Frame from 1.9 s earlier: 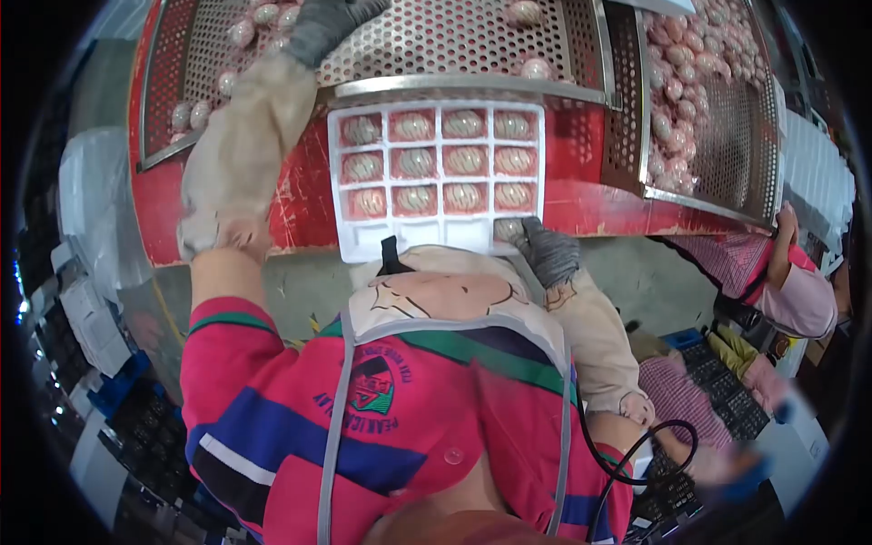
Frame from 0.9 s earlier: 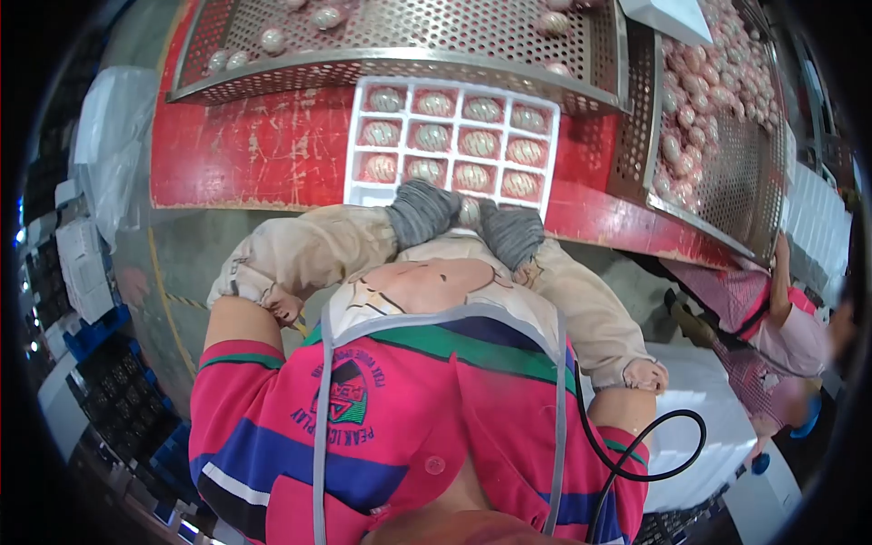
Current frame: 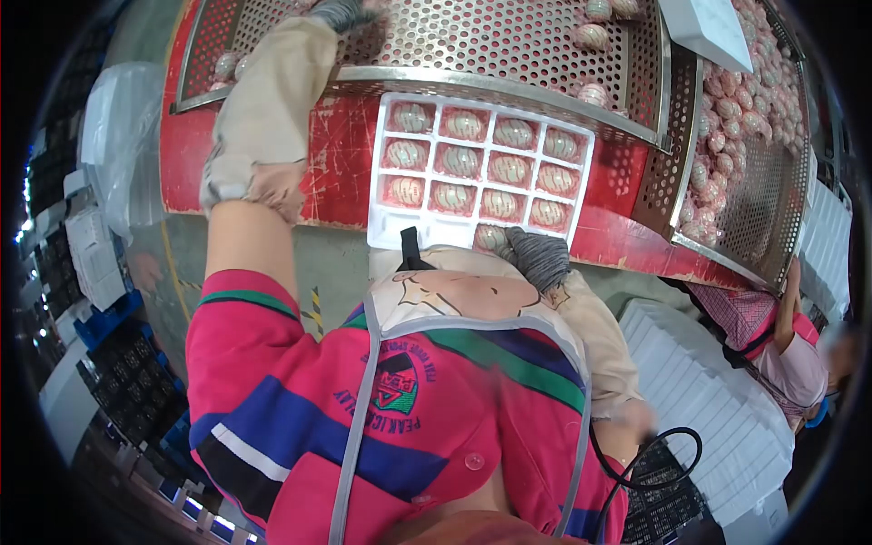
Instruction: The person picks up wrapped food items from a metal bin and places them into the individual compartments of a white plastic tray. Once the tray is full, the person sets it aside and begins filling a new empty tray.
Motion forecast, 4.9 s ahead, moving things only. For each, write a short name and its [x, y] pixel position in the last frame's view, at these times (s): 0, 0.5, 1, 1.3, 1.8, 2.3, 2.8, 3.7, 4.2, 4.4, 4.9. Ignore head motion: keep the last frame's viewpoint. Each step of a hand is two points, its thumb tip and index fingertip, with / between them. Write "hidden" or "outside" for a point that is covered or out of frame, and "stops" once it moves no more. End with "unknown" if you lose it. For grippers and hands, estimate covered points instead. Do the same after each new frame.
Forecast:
white plastic compartment tray: [481, 183] [481, 183] [481, 183] [481, 183] [481, 183] [481, 183] [481, 183] [481, 183] [290, 181] [255, 179] [242, 175]
white plastic compartment tray: [707, 27] [707, 27] [707, 27] [707, 27] [707, 27] [707, 27] [707, 27] [707, 27] [707, 27] outside outside
wrapped egg: hidden [452, 216] [453, 215] [449, 216] [218, 213] stops
wrapped egg: hidden hidden hidden hidden hidden [403, 97] [412, 211] [402, 210] [195, 212] stops
left hand: [379, 1]/outside [453, 252]/[453, 221] [432, 247]/[434, 228] [429, 242]/[428, 226] [305, 20]/outside [374, 116]/[386, 94] [384, 247]/[381, 220] [385, 235]/[385, 218] [227, 221]/[231, 214] [199, 224]/[203, 218] [247, 218]/[255, 197]
right hand: [511, 238]/[517, 228] [496, 257]/[502, 241] [456, 253]/[468, 230] [464, 247]/[469, 223] [456, 232]/[466, 225] [450, 236]/[465, 229] [409, 256]/[417, 228] [419, 253]/[421, 231] [644, 166]/[658, 147] [686, 44]/[704, 35] [658, 66]/[675, 54]

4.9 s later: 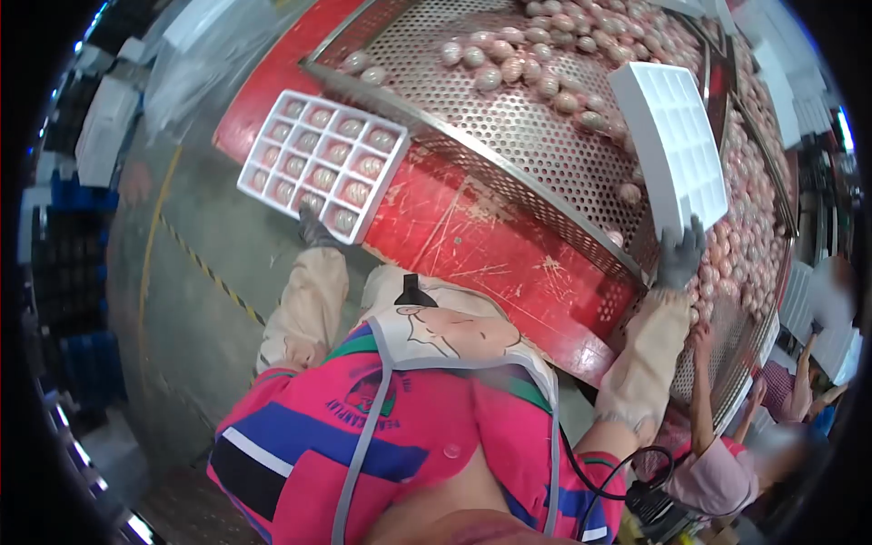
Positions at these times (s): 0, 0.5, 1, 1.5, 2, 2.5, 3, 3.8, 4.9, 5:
white plastic compartment tray: [673, 144] [448, 252] [484, 255] stops
left hand: [306, 201]/[319, 188] [292, 179]/[277, 180] [403, 156]/[386, 126] [520, 147]/[531, 127] [533, 137]/[524, 134] [534, 133]/[531, 128] [531, 135]/[523, 130] [517, 141]/[524, 115] [534, 240]/[542, 216] [531, 235]/[545, 228]
right hand: [670, 232]/[684, 226] [512, 355]/[513, 344] [507, 358]/[515, 339] [588, 282]/[602, 266] [668, 133]/[678, 127] [675, 89]/[684, 86] [665, 88]/[675, 88] [610, 184]/[625, 171] [568, 267]/[571, 248] [570, 263]/[565, 246]

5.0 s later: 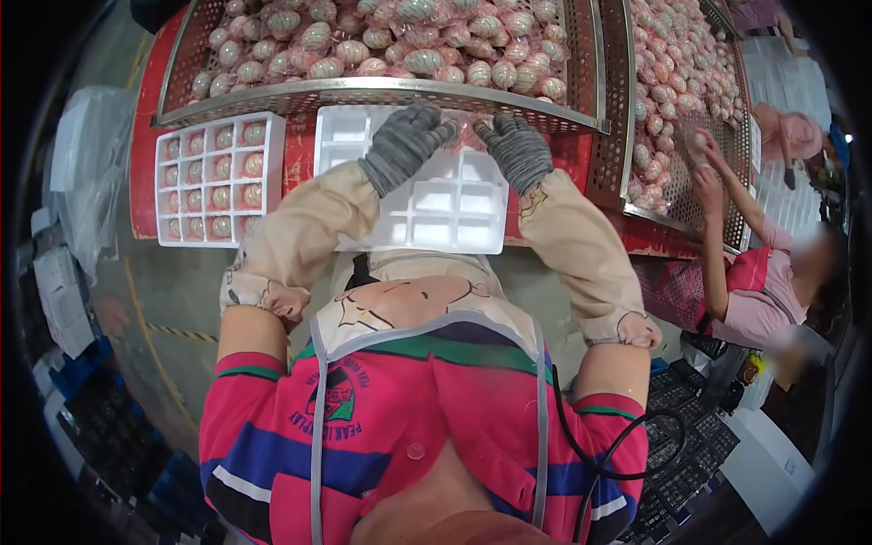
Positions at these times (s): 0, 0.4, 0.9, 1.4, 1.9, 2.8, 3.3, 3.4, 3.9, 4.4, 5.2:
wrapped egg: hidden hidden hidden hidden hidden [421, 147] [480, 135] stops
wrapped egg: hidden hidden hidden hidden hidden [458, 103] [394, 128] stops
wrapped egg: hidden hidden hidden hidden hidden hidden hidden hidden hidden [496, 41] [340, 126]
left hand: [436, 133]/[447, 118] [453, 142]/[452, 137] [455, 132]/[453, 127] [455, 136]/[450, 131] [415, 7]/outside [416, 163]/[429, 131] [386, 140]/[385, 107] [368, 137]/[366, 112] [375, 119]/[375, 102] [354, 127]/[352, 115] [328, 135]/[323, 114]
right hand: [500, 140]/[486, 125] [496, 141]/[480, 127] [505, 142]/[481, 130] [486, 140]/[469, 130] [478, 144]/[470, 134] [466, 70]/[465, 75] [468, 78]/[477, 63] [425, 139]/[429, 119] [389, 104]/[393, 94] [478, 46]/[498, 27] [347, 116]/[344, 97]

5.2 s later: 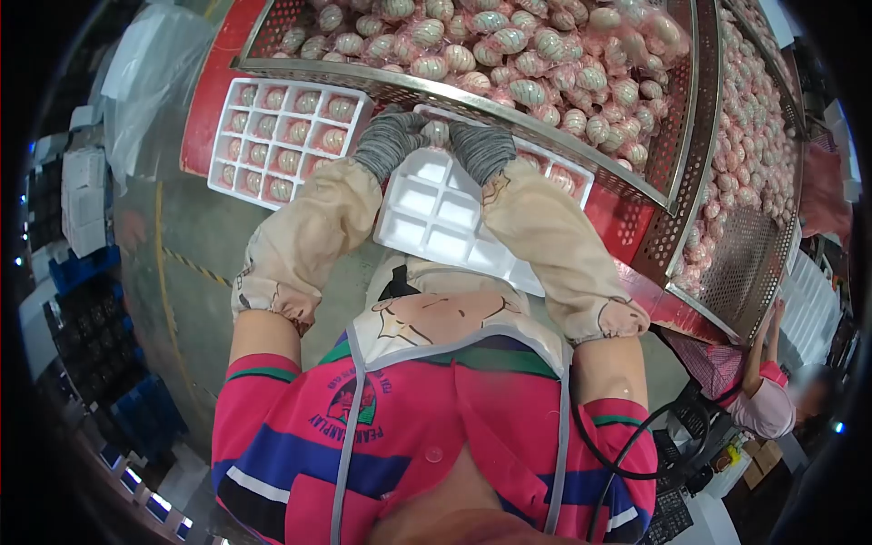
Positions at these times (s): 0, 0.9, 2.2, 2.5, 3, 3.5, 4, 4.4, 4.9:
wrapped egg: hidden [460, 137] [429, 166] [429, 172] hidden hidden hidden hidden [426, 163]
wrapped egg: hidden hidden hidden [534, 88] [477, 183] stops
wrapped egg: hidden hidden hidden hidden hidden hidden [574, 125] [551, 177] [519, 202]
left hand: [422, 138]/[422, 115] [447, 143]/[474, 113] [424, 178]/[416, 154] [424, 174]/[419, 151] [453, 195]/[457, 170] [457, 183]/[458, 164] [463, 183]/[457, 171] [484, 173]/[487, 153] [505, 206]/[509, 185]
right hand: [447, 126]/[448, 105] [497, 230]/[499, 213] [537, 106]/[547, 96] [542, 89]/[554, 83] [496, 195]/[504, 183] [493, 191]/[495, 180] [593, 128]/[607, 128] [581, 181]/[575, 174] [530, 216]/[536, 201]

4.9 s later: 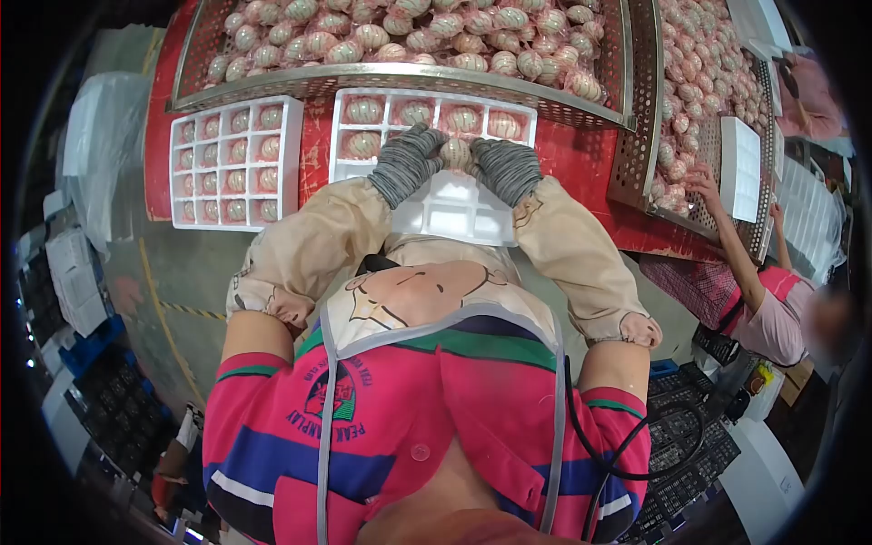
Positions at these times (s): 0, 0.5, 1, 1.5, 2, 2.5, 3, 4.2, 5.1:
wrapped egg: hidden hidden [553, 68] [513, 160] [506, 154] [509, 159] hidden [500, 158] [489, 155]
left hand: [444, 162]/[443, 140] [438, 154]/[430, 146] [429, 144]/[428, 126] [492, 174]/[497, 151] [489, 157]/[480, 155] [480, 155]/[479, 145] [514, 161]/[511, 156] [468, 177]/[472, 164] [463, 164]/[461, 157]
right hand: [473, 166]/[477, 150] [471, 154]/[479, 148] [564, 47]/[569, 44] [535, 161]/[545, 146] [522, 158]/[522, 158] [574, 44]/[579, 44] [601, 82]/[605, 70] [501, 156]/[513, 158] [523, 171]/[517, 163]

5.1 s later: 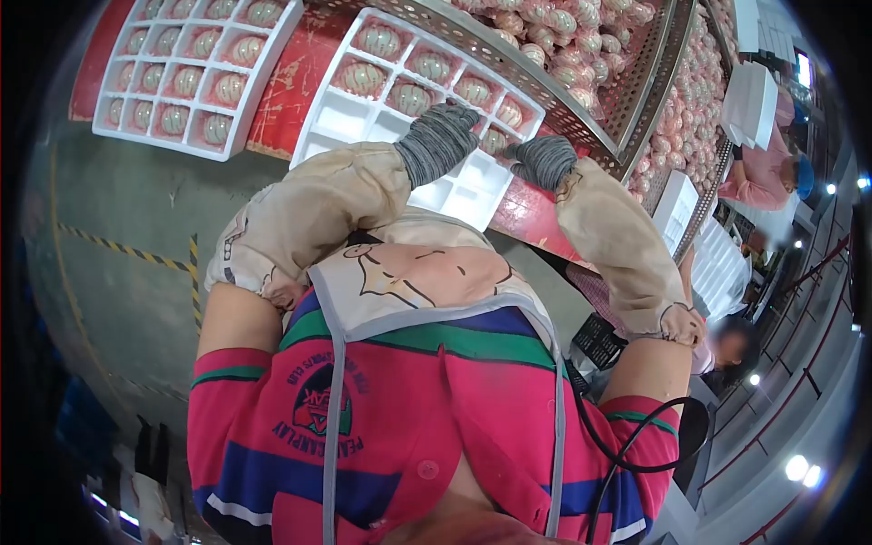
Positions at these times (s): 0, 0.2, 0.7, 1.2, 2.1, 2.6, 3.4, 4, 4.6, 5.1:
wrapped egg: [495, 142] [494, 142] [492, 139] [494, 143] [503, 147] [509, 150] [520, 156] [557, 273] [523, 258] hidden
left hand: [464, 140]/[464, 132] [465, 138]/[465, 130] [470, 137]/[471, 121] [474, 145]/[478, 133] [499, 154]/[496, 138] [512, 160]/[517, 145] [523, 150]/[521, 144] [571, 296]/[567, 291] [542, 275]/[539, 266] [560, 130]/[562, 120]
right hand: [518, 167]/[511, 157] [514, 173]/[506, 159] [500, 159]/[490, 148] [548, 151]/[548, 148] [488, 185]/[522, 163] [494, 185]/[523, 165] [495, 186]/[523, 165] [541, 297]/[562, 268] [522, 253]/[521, 255] [545, 264]/[544, 261]

